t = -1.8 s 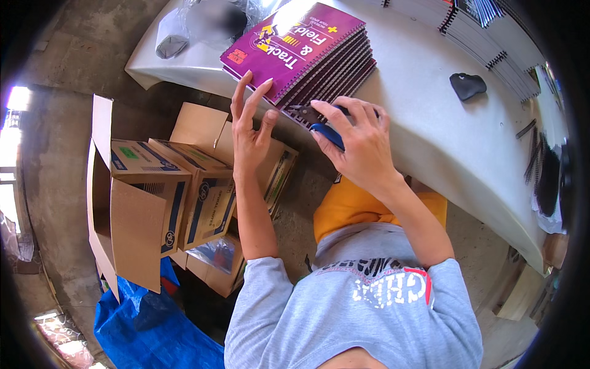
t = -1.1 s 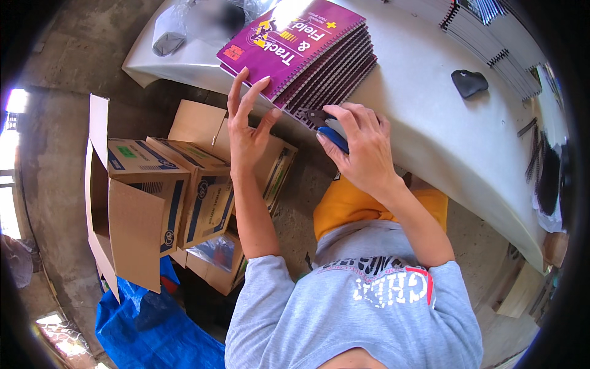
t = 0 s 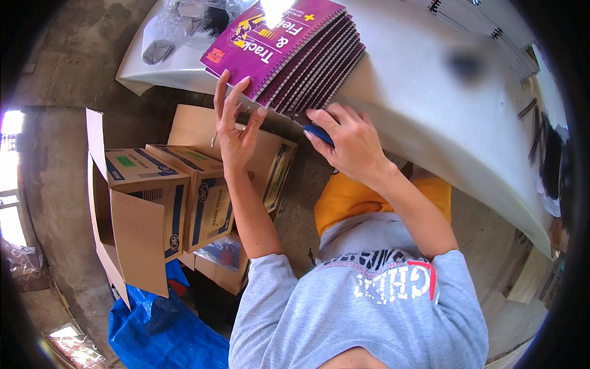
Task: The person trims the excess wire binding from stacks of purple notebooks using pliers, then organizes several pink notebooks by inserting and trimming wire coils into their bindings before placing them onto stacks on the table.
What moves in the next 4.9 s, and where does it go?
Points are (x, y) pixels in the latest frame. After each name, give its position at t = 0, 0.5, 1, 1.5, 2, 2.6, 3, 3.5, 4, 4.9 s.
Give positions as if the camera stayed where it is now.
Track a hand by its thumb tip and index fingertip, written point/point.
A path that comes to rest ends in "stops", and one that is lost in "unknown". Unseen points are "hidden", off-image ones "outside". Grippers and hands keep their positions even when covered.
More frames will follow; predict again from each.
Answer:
blue-handled cutting pliers: (316, 131) (324, 130) (324, 128) (323, 133) (332, 133) (334, 131) (332, 137) (336, 139) (332, 139) (385, 137)
left hand: (265, 106)/(247, 79) (265, 106)/(246, 80) (266, 105)/(246, 80) (265, 106)/(244, 80) (265, 107)/(241, 80) (265, 107)/(240, 80) (265, 108)/(241, 80) (265, 106)/(240, 79) (263, 106)/(240, 79) (191, 121)/(183, 84)
right hand: (310, 134)/(311, 112) (318, 136)/(321, 109) (318, 130)/(320, 110) (318, 136)/(319, 115) (325, 140)/(328, 115) (323, 138)/(325, 117) (324, 141)/(326, 122) (330, 142)/(333, 122) (321, 145)/(323, 139) (378, 146)/(385, 120)

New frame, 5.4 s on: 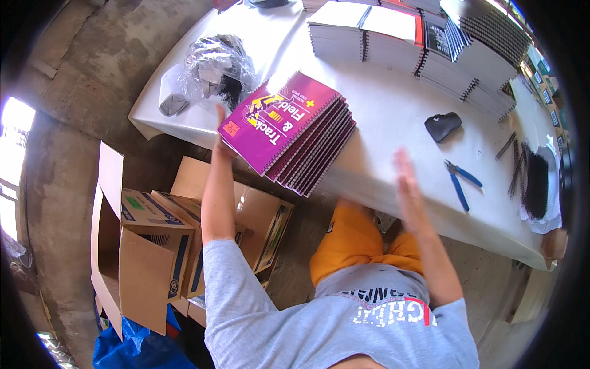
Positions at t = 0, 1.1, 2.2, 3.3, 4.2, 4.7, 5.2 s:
stack of purple spiral notebooks: (289, 131) (329, 145) (320, 130) (318, 129) (328, 138) stops
blue-handled cutting pliers: (460, 180) (460, 180) (460, 180) (460, 180) (460, 169) (378, 215) (340, 203)
left hand: (215, 105)/(256, 105) (310, 174)/(303, 178) (309, 192)/(305, 190) (225, 109)/(262, 102) (311, 192)/(299, 184) (308, 195)/(307, 191) (307, 196)/(306, 194)
right hand: (403, 175)/(401, 148) (352, 102)/(351, 113) (379, 157)/(371, 133) (288, 200)/(290, 161) (455, 183)/(472, 165) (368, 226)/(379, 200) (344, 212)/(346, 194)

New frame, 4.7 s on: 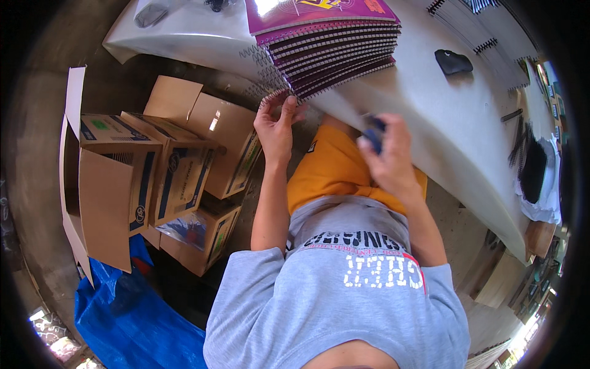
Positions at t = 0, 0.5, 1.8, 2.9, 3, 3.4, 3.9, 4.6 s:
blue-handled cutting pliers: (372, 132) (327, 114) (326, 111) (326, 106) (322, 106) (319, 108) (327, 101) (328, 103)
bunch of black wire coil offcuts: hidden hidden (282, 105) (274, 101) (269, 99) (269, 101) (263, 96) (264, 106)
left hand: (291, 97)/(290, 95) (290, 98)/(288, 97) (289, 102)/(286, 97) (265, 106)/(277, 97) (278, 96)/(280, 90) (284, 94)/(284, 93) (277, 95)/(273, 89) (250, 102)/(261, 101)
right hand: (360, 141)/(376, 114) (332, 124)/(337, 103) (332, 122)/(335, 98) (329, 118)/(335, 90) (326, 116)/(330, 91) (320, 111)/(324, 95) (330, 110)/(334, 83) (329, 114)/(328, 91)

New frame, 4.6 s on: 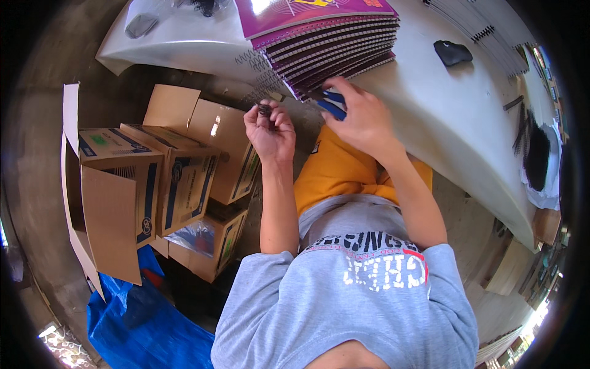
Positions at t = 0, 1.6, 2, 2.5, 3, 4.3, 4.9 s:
blue-handled cutting pliers: (330, 103) (320, 92) (315, 93) (322, 95) (317, 88) (315, 76) (312, 70)
bunch of black wire coil offcuts: (265, 111) (256, 101) (256, 101) (254, 116) (247, 96) (250, 87) (248, 82)
left hand: (250, 107)/(262, 106) (269, 88)/(266, 84) (270, 91)/(266, 86) (239, 104)/(247, 104) (259, 85)/(261, 73) (267, 69)/(268, 66) (265, 66)/(265, 60)
right hand: (332, 115)/(329, 91) (323, 101)/(322, 70) (320, 102)/(317, 77) (328, 101)/(321, 74) (321, 97)/(318, 66) (325, 85)/(319, 62) (319, 83)/(317, 49)

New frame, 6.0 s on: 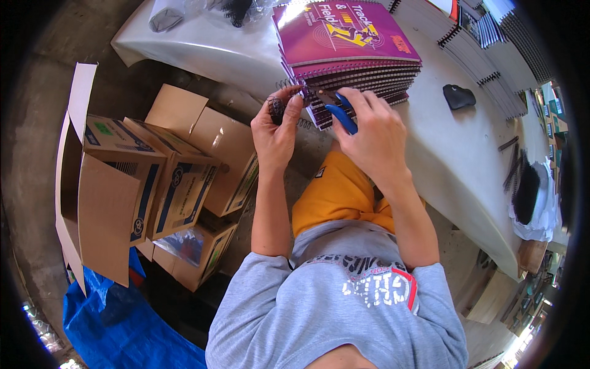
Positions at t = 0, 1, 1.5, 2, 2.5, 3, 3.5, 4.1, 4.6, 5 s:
blue-handled cutting pliers: (338, 110) (404, 167) (373, 181) (379, 164) (341, 108) (333, 105) (330, 104) (355, 124) (345, 117) (333, 114)
bunch of black wire coil offcuts: (276, 109) (223, 10) hidden hidden hidden hidden hidden hidden hidden hidden
short black wire coil offcut: hidden (284, 91) (284, 91) (284, 91) (286, 90) (282, 100) (271, 110) (220, 12) hidden hidden
left hand: (296, 97)/(297, 89) outside (214, 18)/(216, 18) (208, 22)/(208, 18) (297, 96)/(281, 74) (298, 92)/(294, 72) (297, 89)/(295, 73) (226, 5)/outside (289, 72)/(300, 56) (301, 84)/(306, 65)
right hand: (339, 120)/(342, 91) (399, 181)/(407, 148) (379, 192)/(376, 164) (378, 178)/(378, 147) (344, 125)/(351, 90) (335, 120)/(345, 85) (329, 115)/(337, 90) (350, 138)/(355, 102) (342, 136)/(337, 105) (330, 129)/(328, 99)

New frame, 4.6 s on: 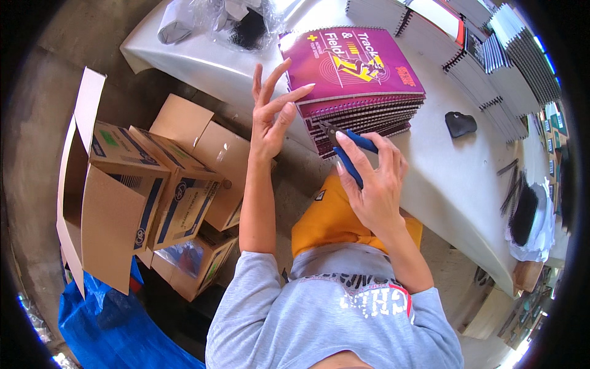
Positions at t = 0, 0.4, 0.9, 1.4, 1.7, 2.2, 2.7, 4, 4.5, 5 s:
blue-handled cutting pliers: (348, 150) (337, 146) (330, 159) (343, 156) (336, 154) (337, 160) (340, 165) (336, 169) (333, 180) (334, 175)
left hand: (295, 104)/(307, 87) (307, 116)/(312, 96) (305, 113)/(311, 95) (307, 113)/(310, 88) (309, 113)/(311, 88) (306, 110)/(310, 87) stops
right hand: (343, 168)/(341, 139) (333, 160)/(333, 132) (323, 167)/(325, 137) (338, 166)/(346, 134) (332, 161)/(339, 133) (331, 167)/(340, 137) (334, 172)/(345, 142) (329, 176)/(336, 150) (329, 176)/(332, 156) (329, 179)/(337, 157)

